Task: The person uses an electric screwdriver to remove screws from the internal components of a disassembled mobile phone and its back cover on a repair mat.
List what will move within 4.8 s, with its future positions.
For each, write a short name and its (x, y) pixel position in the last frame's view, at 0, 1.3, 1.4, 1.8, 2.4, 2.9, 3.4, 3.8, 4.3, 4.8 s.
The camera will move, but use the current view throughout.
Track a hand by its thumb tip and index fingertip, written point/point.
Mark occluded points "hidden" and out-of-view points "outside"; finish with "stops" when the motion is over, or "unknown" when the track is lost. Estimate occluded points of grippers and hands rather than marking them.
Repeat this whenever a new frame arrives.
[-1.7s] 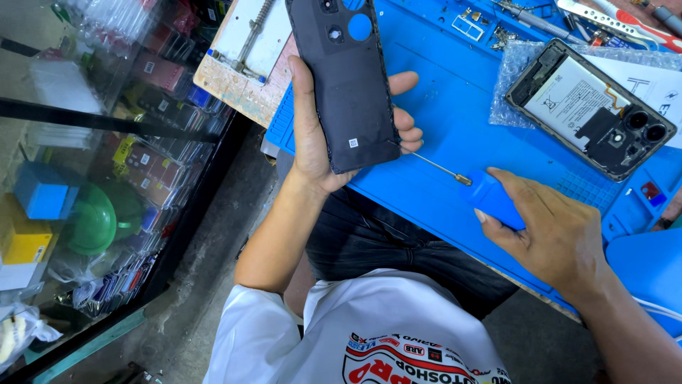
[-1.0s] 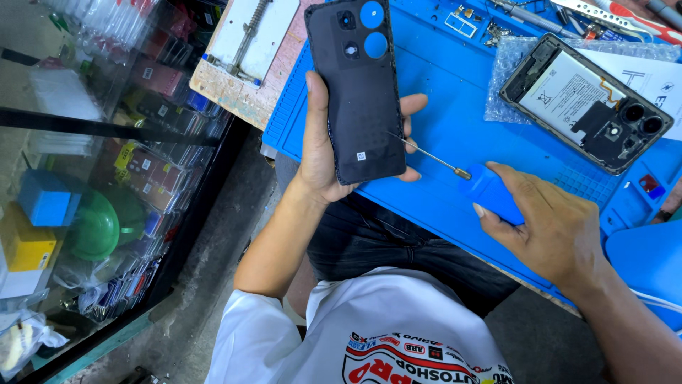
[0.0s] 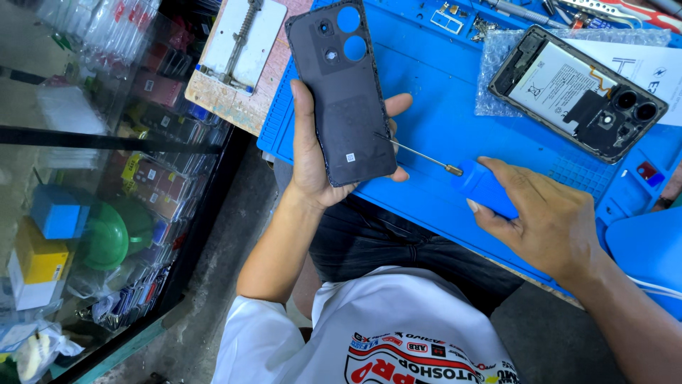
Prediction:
black phone back cover: (342, 94) (334, 95) (334, 94) (333, 94) (344, 96) (418, 132) (418, 124) (422, 117) stops
blue electric screwdriver: (487, 190) (484, 191) (486, 190) (485, 191) (490, 187) (550, 146) (543, 157) (499, 217) (528, 291) (542, 309)
left hand: (285, 87)/(396, 96) (277, 96)/(373, 84) (277, 92)/(383, 93) (277, 88)/(388, 97) (288, 88)/(399, 85) (398, 115)/(473, 130) (400, 141)/(360, 70) (390, 194)/(387, 189) (392, 267)/(384, 257) (403, 286)/(394, 273)
right hand: (473, 203)/(483, 161) (474, 204)/(483, 164) (474, 203)/(484, 163) (471, 205)/(481, 164) (473, 202)/(490, 158) (526, 160)/(559, 117) (519, 172)/(545, 126) (484, 238)/(477, 188) (531, 322)/(516, 251) (555, 343)/(535, 269)

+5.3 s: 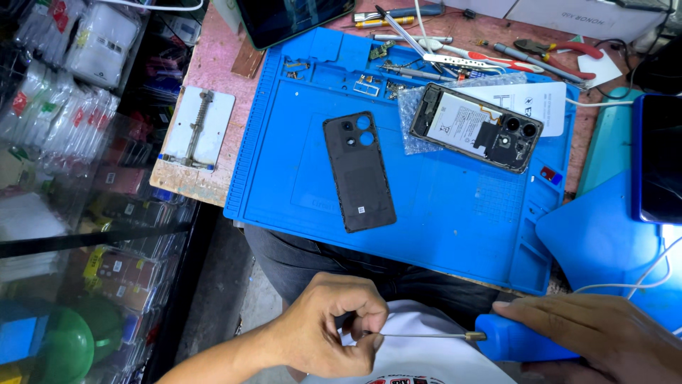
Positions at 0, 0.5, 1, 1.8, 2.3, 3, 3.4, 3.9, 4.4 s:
black phone back cover: (359, 172) (359, 172) (333, 170) (306, 144) (298, 145) (308, 146) stops
blue electric screwdriver: (517, 340) (570, 248) (490, 239) (472, 201) (429, 199) (431, 194) (431, 200) (442, 189) (429, 208)
left hand: (359, 329)/(356, 322) (177, 245)/(167, 242) (355, 190)/(285, 138) (319, 155)/(306, 130) (303, 155)/(312, 141) (314, 158)/(318, 144) stops
right hand: (542, 370)/(506, 303) (561, 268)/(571, 226) (474, 253)/(487, 212) (459, 219)/(458, 170) (418, 212)/(411, 170) (421, 209)/(416, 167) (421, 212)/(415, 175) (428, 202)/(428, 155) (430, 224)/(416, 181)

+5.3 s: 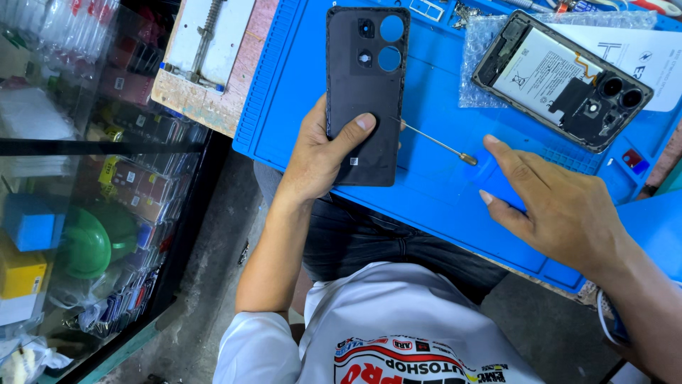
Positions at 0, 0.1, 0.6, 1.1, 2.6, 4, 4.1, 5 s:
black phone back cover: (364, 96) (363, 97) (361, 94) (360, 92) (359, 99) (361, 99) (363, 100) (374, 108)
blue electric screwdriver: (497, 180) (497, 180) (496, 179) (498, 181) (497, 170) (500, 163) stops
left hand: (371, 119)/(373, 93) (371, 119)/(375, 93) (370, 115)/(371, 94) (371, 116)/(376, 93) (367, 115)/(371, 88) (370, 118)/(372, 91) (370, 117)/(373, 90) (381, 128)/(386, 96)
right hand: (486, 199)/(491, 138) (486, 199)/(491, 138) (483, 197)/(491, 138) (481, 200)/(494, 147) (488, 191)/(497, 134) (488, 180)/(502, 127) (487, 182)/(502, 127) (484, 178)/(501, 124)

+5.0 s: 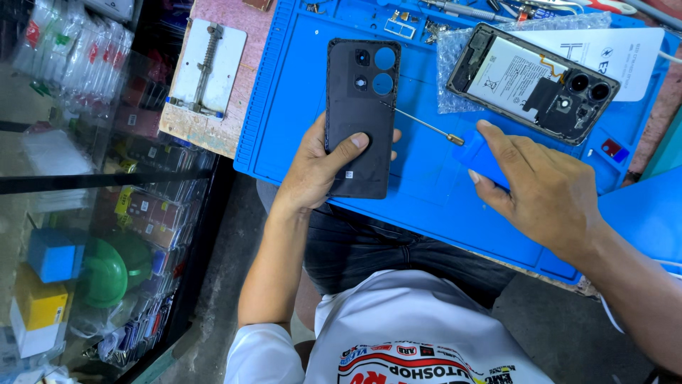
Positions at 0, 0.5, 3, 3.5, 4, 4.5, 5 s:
black phone back cover: (359, 118) (360, 120) hidden (314, 187) (314, 187) (391, 137) (391, 139)
blue electric screwdriver: (484, 159) (485, 162) hidden hidden hidden (609, 123) (550, 136)
left hand: (368, 137)/(371, 107) (367, 138)/(371, 106) (383, 301)/(383, 279) (163, 241)/(167, 249) (151, 221)/(145, 229) (417, 150)/(363, 93) (405, 129)/(380, 87)

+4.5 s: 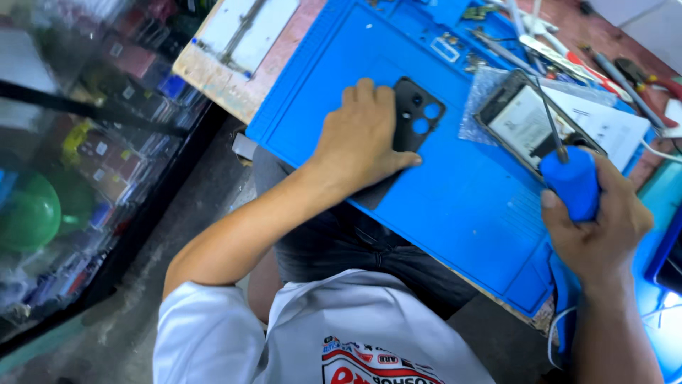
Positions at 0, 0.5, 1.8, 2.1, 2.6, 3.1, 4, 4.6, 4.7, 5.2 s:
black phone back cover: (401, 144) (400, 146) (401, 133) (401, 134) (403, 139) (402, 142) (410, 151) (422, 126) (417, 126) (408, 130)
blue electric screwdriver: (571, 182) (529, 180) (510, 190) (515, 185) (519, 184) (519, 184) (550, 191) (512, 191) (511, 192) (519, 186)
left hand: (416, 164)/(386, 100) (413, 141)/(399, 101) (397, 127)/(404, 92) (397, 128)/(404, 93) (399, 133)/(407, 96) (400, 135)/(407, 100) (409, 144)/(422, 110) (418, 118)/(427, 84) (414, 117)/(422, 83) (406, 121)/(416, 86)
right hand: (548, 192)/(587, 162) (514, 192)/(545, 153) (497, 202)/(514, 162) (500, 197)/(521, 156) (506, 197)/(529, 158) (505, 196)/(531, 155) (530, 200)/(551, 158) (498, 206)/(517, 165) (498, 203)/(517, 163) (506, 197)/(529, 158)

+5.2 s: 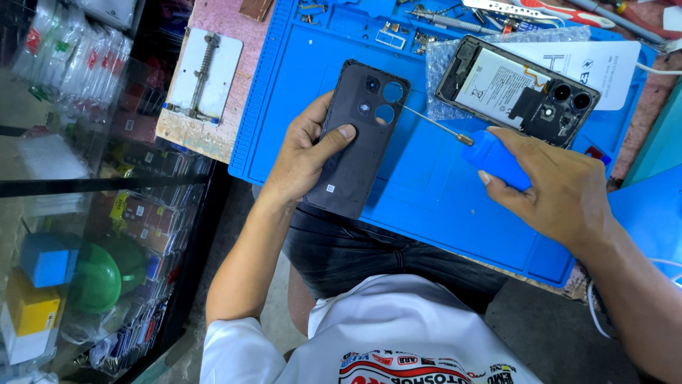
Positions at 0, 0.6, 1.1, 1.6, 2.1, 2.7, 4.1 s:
black phone back cover: (356, 140) (345, 119) (352, 141) (407, 206) (419, 184) (400, 144) (304, 144)
blue electric screwdriver: (494, 160) (479, 184) (493, 168) (514, 182) (523, 177) (527, 183) (478, 185)
left hand: (354, 130)/(358, 90) (338, 105)/(340, 69) (347, 128)/(354, 89) (420, 201)/(449, 161) (410, 136)/(455, 101) (453, 151)/(432, 97) (344, 132)/(312, 88)
right hand: (486, 174)/(495, 128) (469, 204)/(469, 158) (481, 184)/(489, 140) (509, 194)/(488, 161) (520, 200)/(496, 157) (517, 211)/(513, 149) (468, 202)/(470, 154)

